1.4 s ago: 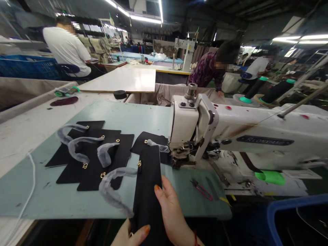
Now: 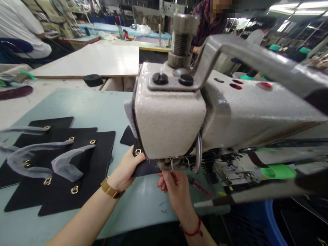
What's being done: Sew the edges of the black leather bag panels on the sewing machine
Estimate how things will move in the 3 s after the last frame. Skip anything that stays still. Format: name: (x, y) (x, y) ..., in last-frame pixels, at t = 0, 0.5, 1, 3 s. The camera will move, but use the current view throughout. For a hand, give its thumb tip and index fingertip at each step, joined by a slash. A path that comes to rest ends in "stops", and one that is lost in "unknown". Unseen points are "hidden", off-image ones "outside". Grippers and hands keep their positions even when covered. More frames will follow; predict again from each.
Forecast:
black leather bag panel with wrapped handle: (145, 163) (145, 165) (143, 164) (140, 158)
left hand: (153, 154)/(149, 146) (153, 153)/(150, 148) (154, 160)/(155, 155) (150, 156)/(149, 157)
right hand: (162, 166)/(158, 179) (163, 166)/(157, 179) (163, 167)/(158, 182) (155, 163)/(147, 177)

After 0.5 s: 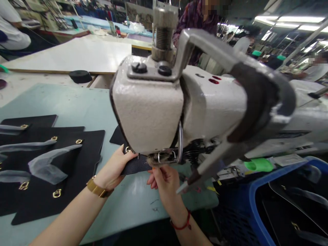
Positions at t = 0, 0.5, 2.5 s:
black leather bag panel with wrapped handle: (136, 163) (134, 162) (131, 156)
left hand: (144, 151)/(142, 145) (145, 158)/(147, 152) (141, 153)/(140, 154)
right hand: (154, 163)/(148, 176) (154, 164)/(149, 180) (146, 161)/(138, 175)

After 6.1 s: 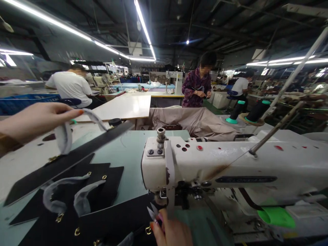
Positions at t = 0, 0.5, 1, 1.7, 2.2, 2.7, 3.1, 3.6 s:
black leather bag panel with wrapped handle: (117, 224) (117, 224) (125, 226) (115, 235) (119, 233) (123, 225) (118, 226) (119, 217)
pink thread snips: (155, 217) (180, 225) (204, 232) stops

